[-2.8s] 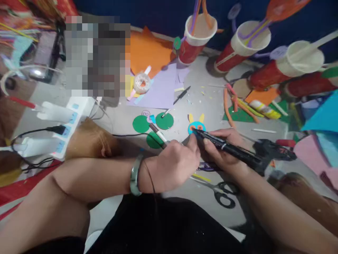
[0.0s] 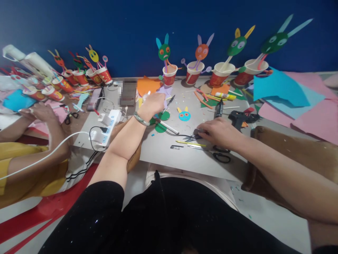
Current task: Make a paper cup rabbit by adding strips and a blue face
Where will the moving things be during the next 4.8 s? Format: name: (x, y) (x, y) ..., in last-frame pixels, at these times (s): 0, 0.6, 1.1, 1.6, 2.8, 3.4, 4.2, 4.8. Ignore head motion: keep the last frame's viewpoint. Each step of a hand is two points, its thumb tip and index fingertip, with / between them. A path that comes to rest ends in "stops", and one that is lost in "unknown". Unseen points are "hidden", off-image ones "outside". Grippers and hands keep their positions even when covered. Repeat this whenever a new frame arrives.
black glue pen: (219, 110) (219, 110) (221, 110) (224, 126) stops
left hand: (160, 105)/(163, 101) (178, 113)/(179, 110) unknown
right hand: (200, 131)/(198, 131) (233, 126)/(230, 124) (212, 117)/(222, 118) (235, 111)/(245, 115) (263, 75)/(273, 66) (246, 74)/(250, 77) (229, 88)/(223, 90) (231, 89)/(227, 90)

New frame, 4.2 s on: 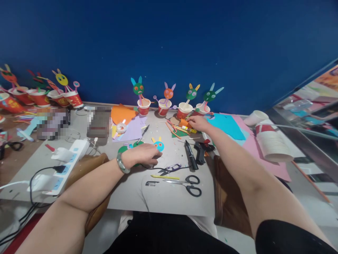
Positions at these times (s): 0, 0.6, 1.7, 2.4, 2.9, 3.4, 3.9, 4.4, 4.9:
bunch of orange and yellow straws: (176, 130) (176, 130) (176, 130) (176, 130) (176, 130) (176, 130) (176, 136) (171, 132) (163, 133)
left hand: (155, 161)/(153, 161) (155, 161)/(153, 161) (155, 161)/(153, 161) (155, 161)/(153, 161) (155, 161)/(154, 161) (155, 162)/(154, 160) (166, 150)/(165, 137) (163, 142)/(162, 148) (158, 137)/(160, 137)
right hand: (190, 121)/(186, 121) (191, 122)/(188, 122) (205, 119)/(208, 115) (193, 118)/(194, 117) (188, 123)/(187, 121) (196, 126)/(196, 125) (184, 143)/(183, 144) (174, 140)/(176, 142) (175, 137)/(178, 138)

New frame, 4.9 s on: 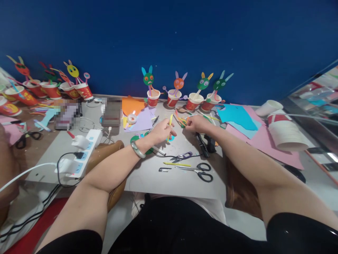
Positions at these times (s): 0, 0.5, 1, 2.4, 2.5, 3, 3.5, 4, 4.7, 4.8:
left hand: (171, 127)/(173, 127) (177, 123)/(180, 126) (183, 123)/(182, 128) (179, 121)/(176, 127) (177, 121)/(176, 126) (182, 121)/(174, 128) (185, 123)/(174, 129) (177, 124)/(174, 129) (182, 123)/(176, 129) (183, 123)/(176, 129)
right hand: (185, 128)/(189, 128) (182, 126)/(187, 130) (176, 135)/(181, 136) (182, 124)/(189, 123) (181, 120)/(191, 119) (182, 120)/(190, 122) (175, 127)/(183, 130) (181, 126)/(185, 130) (181, 128)/(185, 129) (180, 129)/(181, 133)

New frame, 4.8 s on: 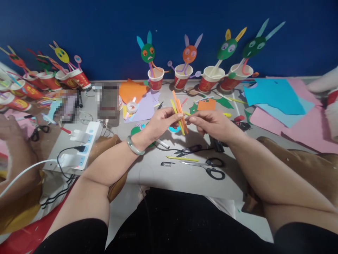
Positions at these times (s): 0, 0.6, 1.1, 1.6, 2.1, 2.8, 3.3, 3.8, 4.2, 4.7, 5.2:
bunch of orange and yellow straws: (179, 114) (181, 115) (180, 115) (182, 114) (190, 123) (188, 131) (186, 134) (184, 131) (189, 112) (177, 112) (175, 110)
left hand: (189, 113)/(181, 119) (196, 117)/(183, 121) (190, 114)/(183, 117) (174, 103)/(169, 95) (193, 125)/(189, 130) (194, 126)/(197, 130) (194, 124)/(188, 128) (187, 114)/(187, 122) (189, 113)/(189, 105) (187, 107)/(188, 109) (181, 107)/(184, 108)
right hand: (185, 120)/(188, 124) (181, 125)/(186, 134) (182, 122)/(183, 130) (184, 121)/(190, 125) (184, 122)/(190, 121) (194, 113)/(198, 114) (188, 120)/(191, 121) (190, 115)/(195, 116) (204, 102)/(209, 104) (190, 113)/(197, 114) (185, 118)/(191, 120)

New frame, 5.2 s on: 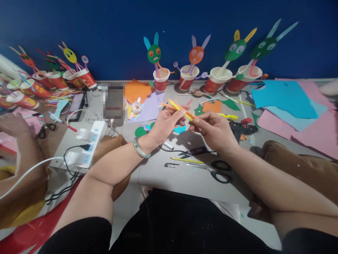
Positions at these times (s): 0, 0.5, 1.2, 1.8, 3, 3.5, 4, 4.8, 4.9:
bunch of orange and yellow straws: (181, 111) (182, 110) (184, 116) (180, 110) (187, 121) (180, 114) (179, 113) (183, 115) (183, 115)
left hand: (187, 108)/(190, 110) (186, 108)/(191, 112) (193, 114)/(189, 121) (183, 106)/(186, 110) (201, 120)/(186, 126) (185, 111)/(184, 117) (188, 109)/(184, 117) (194, 110)/(186, 121) (194, 110)/(186, 120)
right hand: (192, 119)/(197, 121) (187, 124)/(191, 126) (187, 129)/(189, 131) (186, 135)/(187, 125) (188, 129)/(193, 131) (187, 127)/(190, 130) (226, 116)/(232, 117) (255, 74)/(261, 68) (255, 77)/(260, 73)

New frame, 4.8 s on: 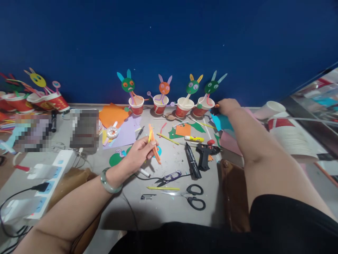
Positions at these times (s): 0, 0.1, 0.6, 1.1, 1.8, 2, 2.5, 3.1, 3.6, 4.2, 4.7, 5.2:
bunch of orange and yellow straws: (153, 143) (153, 143) (152, 142) (154, 143) (159, 148) (159, 150) (160, 154) (160, 154) (157, 151) (157, 149) (156, 148) (152, 141)
pink straw: hidden hidden (248, 98) (183, 135) (167, 151) (166, 152) (164, 157) (163, 156) (161, 152) (161, 150) (160, 148) (156, 142)
blue straw: hidden hidden hidden hidden hidden hidden hidden hidden hidden hidden (281, 76) (170, 134)
left hand: (161, 140)/(157, 147) (161, 140)/(157, 147) (160, 138)/(157, 144) (161, 140)/(160, 145) (165, 147)/(164, 152) (168, 150)/(166, 156) (172, 160)/(165, 161) (170, 159)/(160, 161) (170, 155)/(156, 159) (170, 151)/(156, 157) (168, 149)/(156, 155) (163, 141)/(153, 148)
right hand: (210, 103)/(214, 99) (211, 105)/(214, 102) (245, 97)/(241, 99) (173, 128)/(185, 134) (161, 148)/(169, 150) (161, 150)/(168, 148) (156, 152)/(165, 148) (162, 147)/(170, 150) (215, 113)/(216, 114) (213, 110)/(216, 107) (254, 91)/(262, 80) (162, 144)/(173, 139)

